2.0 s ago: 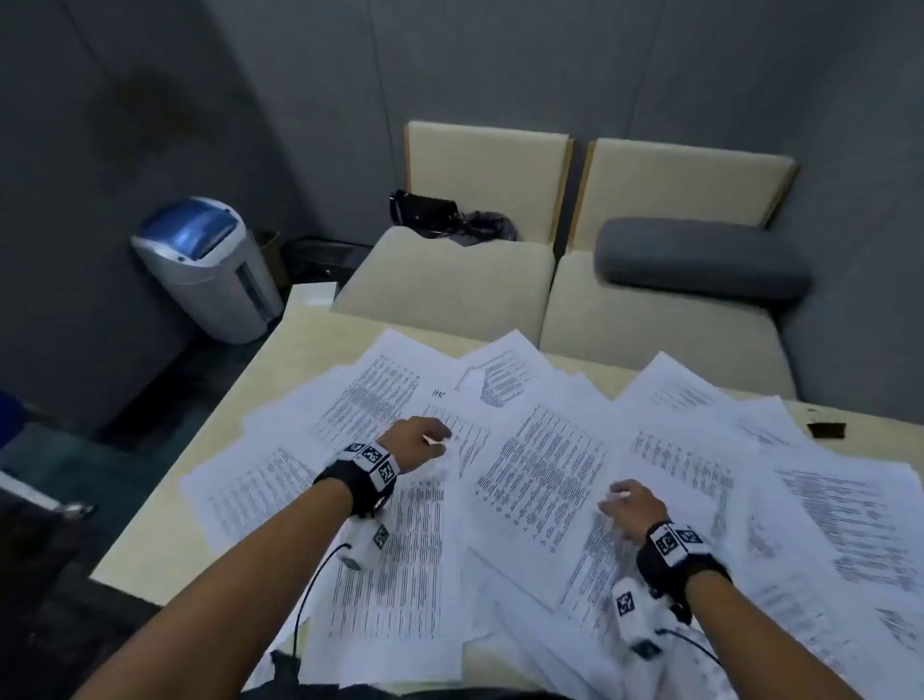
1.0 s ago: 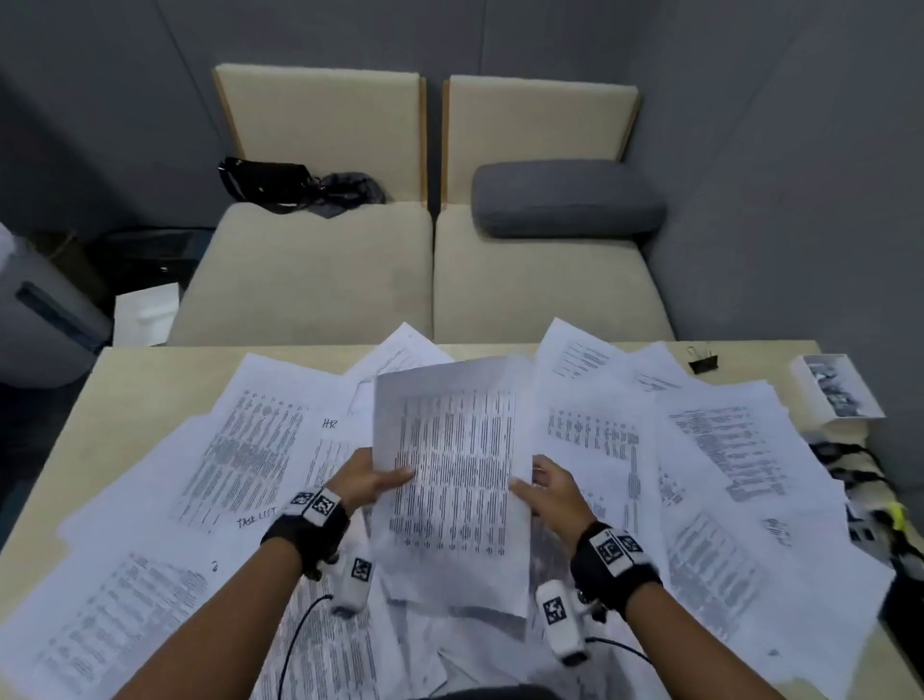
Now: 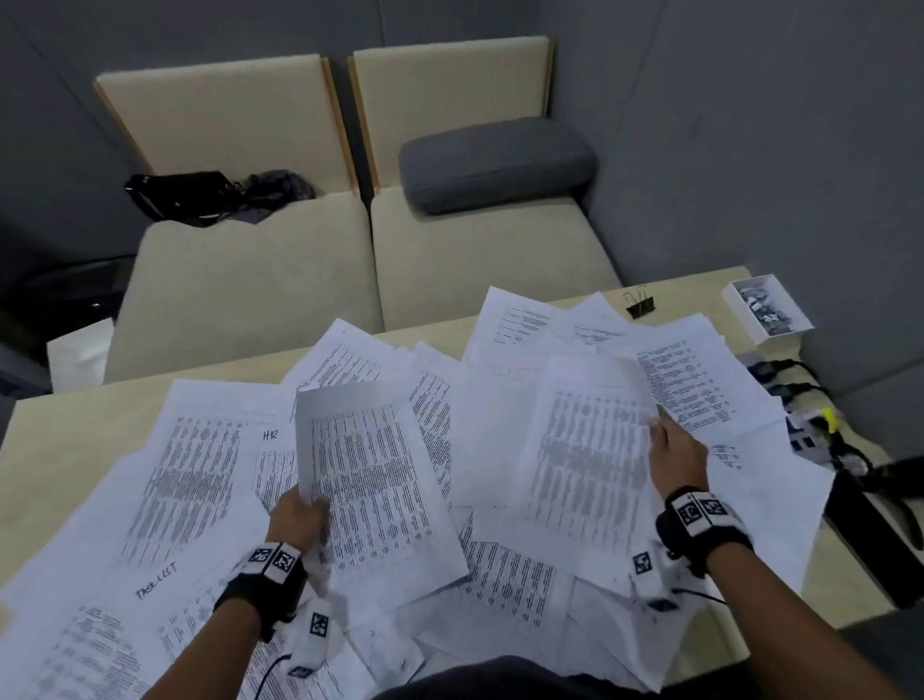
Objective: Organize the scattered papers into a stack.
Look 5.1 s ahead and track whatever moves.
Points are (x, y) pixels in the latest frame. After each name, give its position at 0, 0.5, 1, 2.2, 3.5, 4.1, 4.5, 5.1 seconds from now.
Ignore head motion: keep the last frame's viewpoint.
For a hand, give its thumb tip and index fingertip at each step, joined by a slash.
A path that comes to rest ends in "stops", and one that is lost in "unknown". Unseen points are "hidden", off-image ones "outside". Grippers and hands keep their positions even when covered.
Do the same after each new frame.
stack of printed papers: (372, 494) (415, 483) (381, 505) (392, 502) (406, 433) (410, 432) (363, 459) (391, 491)
printed sheet: (580, 465) (597, 416) (454, 517) hidden hidden hidden hidden hidden
printed sheet: (494, 440) (494, 440) (494, 440) (538, 441) (384, 433) hidden hidden hidden
printed sheet: hidden hidden hidden hidden hidden (552, 435) (543, 444) (558, 377)
left hand: (321, 500)/(322, 507) (364, 476)/(367, 483) (375, 468)/(391, 476) (338, 489)/(337, 510) (348, 466)/(347, 451) (381, 461)/(375, 442) (313, 462)/(313, 476) (342, 494)/(338, 493)
right hand: (655, 424)/(651, 415) (621, 365)/(600, 376) (522, 446)/(516, 457) (568, 438)/(581, 394) (462, 409)/(482, 376) (450, 472)/(456, 459) (587, 444)/(618, 427) (612, 382)/(609, 383)

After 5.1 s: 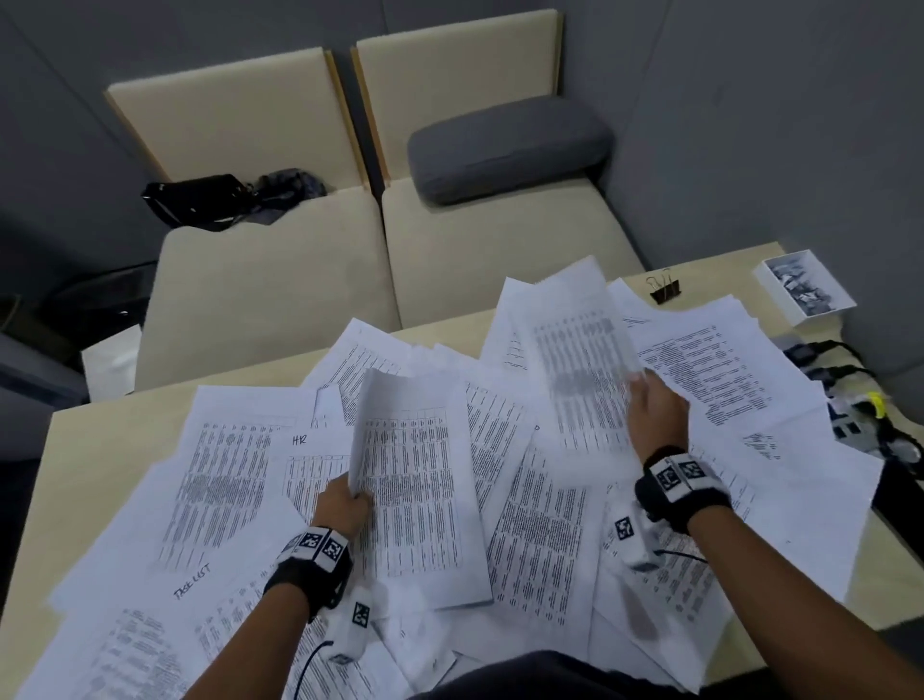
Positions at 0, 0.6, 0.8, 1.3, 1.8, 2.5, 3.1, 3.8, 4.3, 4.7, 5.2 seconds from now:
stack of printed papers: (414, 491) (440, 531) (432, 539) (422, 544) (421, 540) (423, 532) outside (209, 691) (207, 694) (194, 684) (194, 656)
printed sheet: (582, 372) (434, 536) hidden hidden hidden hidden hidden hidden hidden hidden hidden
printed sheet: (491, 433) (491, 433) (491, 433) (465, 427) (486, 342) (342, 596) hidden hidden hidden hidden hidden
sheet labeled TASK LIST: (253, 621) (253, 621) (253, 621) (253, 621) (253, 621) (253, 621) (253, 621) (271, 655) (257, 642) (330, 567) (187, 551)
sheet labeled HR: (310, 483) (310, 483) (310, 483) (310, 483) (310, 483) (310, 483) (355, 502) (273, 489) (248, 477) hidden hidden
left hand: (366, 495)/(362, 494) (393, 473)/(392, 490) (386, 522)/(379, 521) (377, 524)/(370, 527) (371, 519)/(367, 528) (395, 543)/(387, 540) outside outside outside outside (138, 683)/(137, 683)
right hand: (638, 375)/(636, 375) (486, 512)/(491, 491) (484, 509)/(497, 519) (485, 464)/(489, 465) (586, 289)/(576, 303) (461, 492)/(464, 490) (366, 530)/(396, 494) (315, 562)/(362, 494) (293, 560)/(315, 559) (410, 528)/(425, 503) (284, 488)/(289, 471)

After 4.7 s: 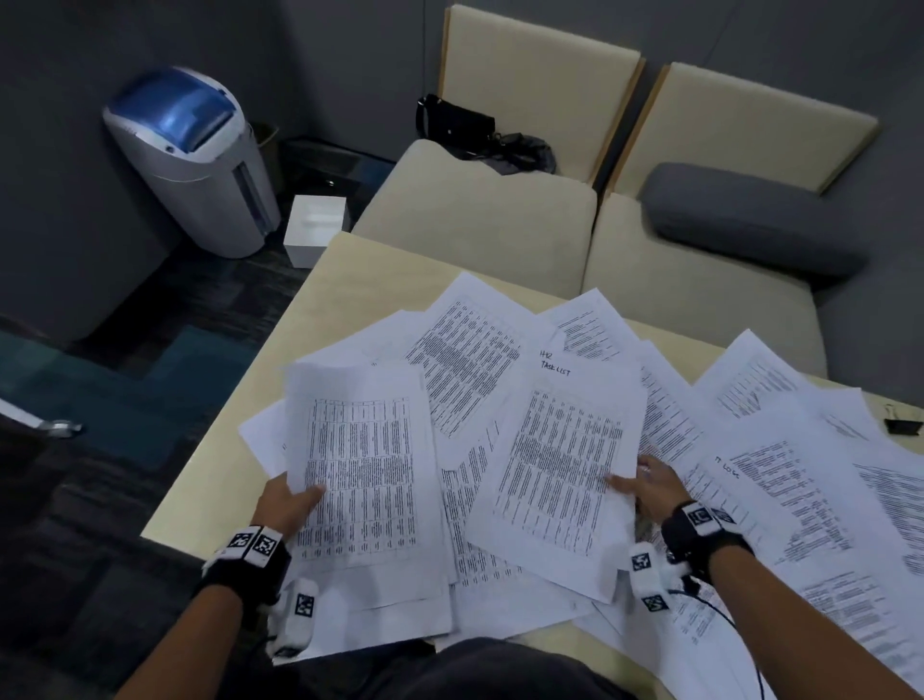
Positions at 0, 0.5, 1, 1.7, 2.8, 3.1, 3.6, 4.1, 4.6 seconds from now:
stack of printed papers: (364, 491) (372, 470) (441, 454) (488, 321) (448, 418) (455, 427) (419, 429) stops
sheet labeled TASK LIST: (556, 469) (524, 386) (443, 443) hidden hidden hidden hidden hidden hidden
printed sheet: (667, 419) (667, 419) (667, 419) (667, 419) (626, 427) (627, 394) (491, 426) hidden hidden
printed sheets with HR label: (462, 354) (462, 354) (462, 354) (462, 354) (462, 354) (462, 354) (462, 354) (462, 354) (541, 214)
left hand: (323, 486)/(316, 484) (335, 463)/(327, 463) (394, 401)/(391, 421) (437, 351)/(434, 319) (418, 379)/(409, 386) (427, 390)/(413, 400) (420, 358)/(427, 381) (391, 404)/(384, 400) (396, 406)/(391, 401)
right hand: (598, 482)/(613, 470) (555, 387)/(561, 376) (482, 448)/(505, 423) (522, 338)/(536, 292) (627, 444)/(702, 449) (656, 386)/(696, 361) (520, 413)/(548, 371) (535, 368)/(569, 354) (544, 332)/(566, 350)

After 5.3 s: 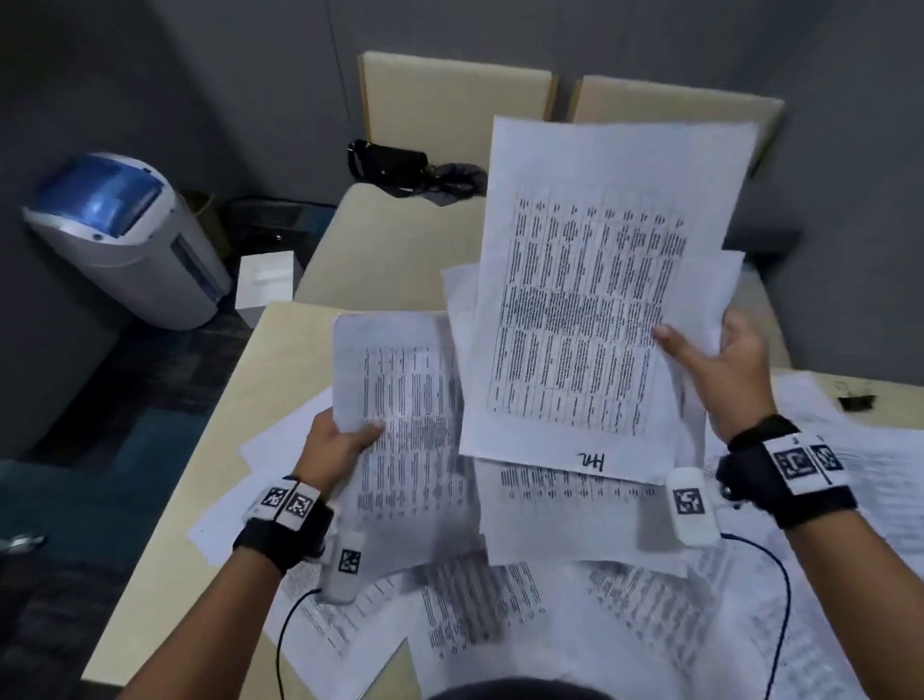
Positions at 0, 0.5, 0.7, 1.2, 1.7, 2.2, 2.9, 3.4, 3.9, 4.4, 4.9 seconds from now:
stack of printed papers: (404, 440) (545, 480) (588, 408) (645, 472) (631, 437) (645, 488) (596, 490) (459, 546) (318, 626) (325, 635) (317, 640)
printed sheets with HR label: (595, 303) (591, 511) hidden hidden hidden hidden hidden hidden hidden hidden hidden
printed sheet: hidden hidden hidden hidden hidden hidden (521, 635) (521, 635) (435, 600) (333, 559) (265, 685)
left hand: (386, 420)/(382, 410) (474, 443)/(484, 438) (530, 437)/(517, 423) (609, 452)/(578, 452) (561, 441)/(560, 453) (527, 448)/(498, 439) (536, 498)/(529, 476) (409, 530)/(396, 559) (267, 646)/(256, 661) (285, 646)/(272, 642) (237, 615)/(259, 605)
right hand: (655, 327)/(675, 297) (579, 489)/(612, 463) (631, 444)/(670, 409) (676, 468)/(686, 431) (703, 424)/(756, 366) (744, 459)/(751, 418) (675, 503)/(675, 502) (543, 453)/(529, 438) (475, 584)/(500, 512) (433, 497)/(460, 430) (361, 609)/(364, 554)

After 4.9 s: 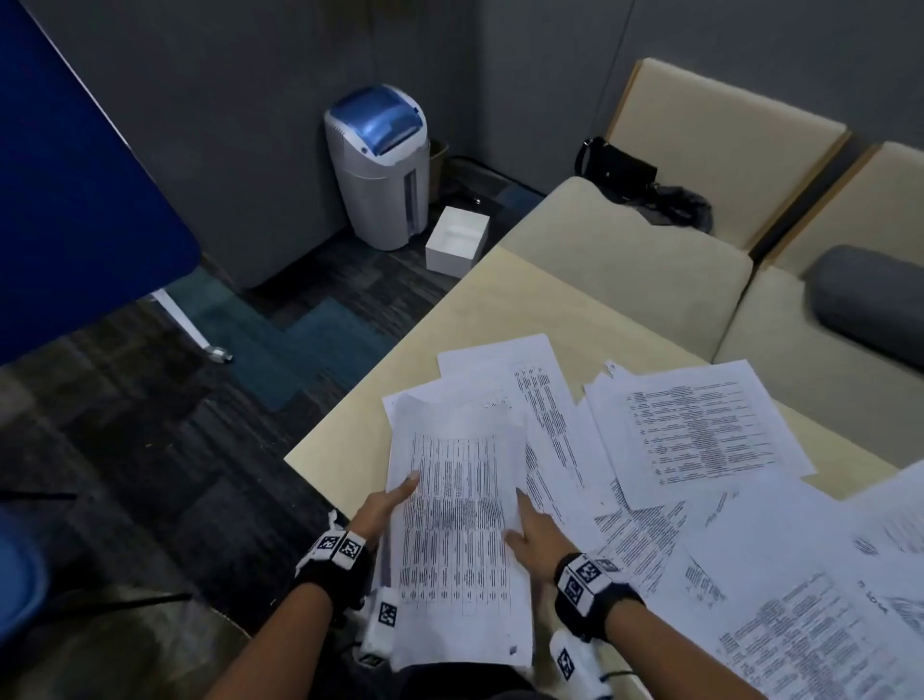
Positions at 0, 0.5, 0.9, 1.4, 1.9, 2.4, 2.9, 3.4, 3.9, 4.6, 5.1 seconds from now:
stack of printed papers: (456, 531) (458, 530) (448, 505) (463, 508) (445, 517) (444, 517) (438, 491) (509, 488) (624, 389) (611, 453) (603, 459)
printed sheet: (505, 397) (525, 452) (587, 415) (477, 502) hidden hidden hidden hidden hidden hidden hidden
printed sheets: (527, 397) (527, 397) (527, 397) (527, 397) (524, 426) (533, 418) (553, 444) (508, 488) hidden hidden hidden
left hand: (422, 473)/(413, 480) (420, 522)/(413, 509) (412, 497)/(399, 487) (425, 451)/(408, 464) (407, 492)/(392, 479) (406, 489)/(397, 477) (425, 479)/(424, 467) (481, 460)/(469, 440) (553, 408)/(529, 357) (553, 432)/(555, 390) (564, 415)/(546, 376)
right hand: (500, 528)/(511, 486) (529, 465)/(548, 443) (644, 408)/(639, 410) (525, 499)/(538, 480) (533, 443)/(578, 405) (547, 425)/(565, 405) (591, 436)/(618, 412) (564, 472)/(593, 450) (664, 428)/(680, 379) (691, 436)/(674, 431) (648, 447)/(679, 425)

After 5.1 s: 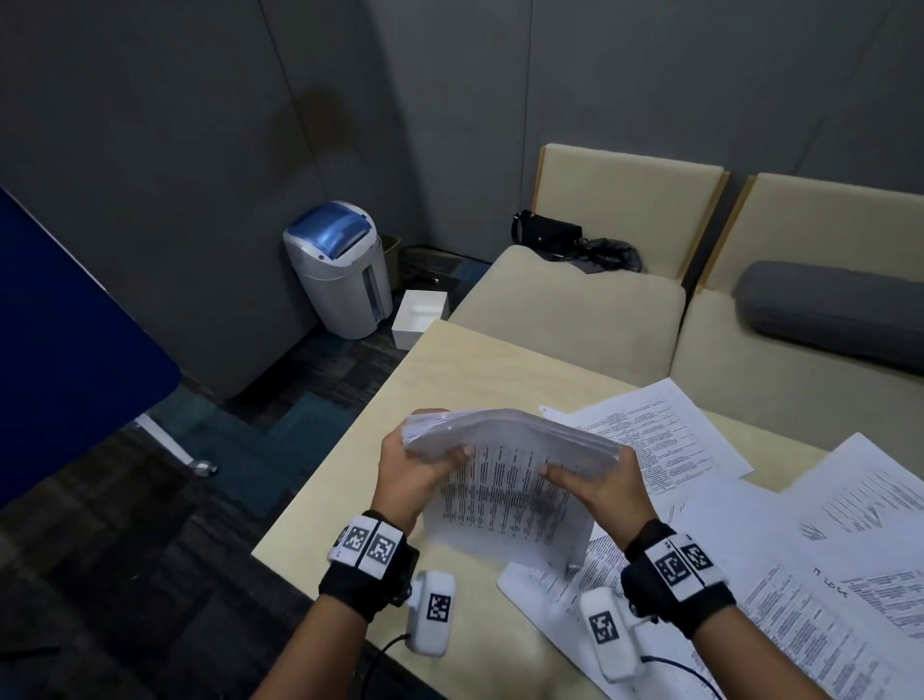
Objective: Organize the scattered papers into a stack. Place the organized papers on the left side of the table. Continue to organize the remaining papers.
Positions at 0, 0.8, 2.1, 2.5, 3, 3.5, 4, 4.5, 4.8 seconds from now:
stack of printed papers: (508, 488) (500, 489) (471, 458) (466, 456) (475, 458) (437, 447) (425, 437) stops
printed sheet with handwritten heading: (801, 628) (801, 628) (801, 628) (801, 628) (801, 628) (801, 628) (801, 628) outside outside
left hand: (469, 455)/(452, 424) (446, 392)/(436, 410) (404, 384)/(396, 405) (403, 377)/(400, 398) (435, 503)/(424, 498) (394, 447)/(361, 424) (662, 536)/(667, 527) (748, 648)/(709, 582) (761, 637)/(734, 601)
right hand: (543, 469)/(564, 445) (524, 466)/(538, 447) (483, 468)/(500, 454) (484, 450)/(498, 441) (504, 455)/(519, 457) (657, 518)/(666, 503) outside outside outside

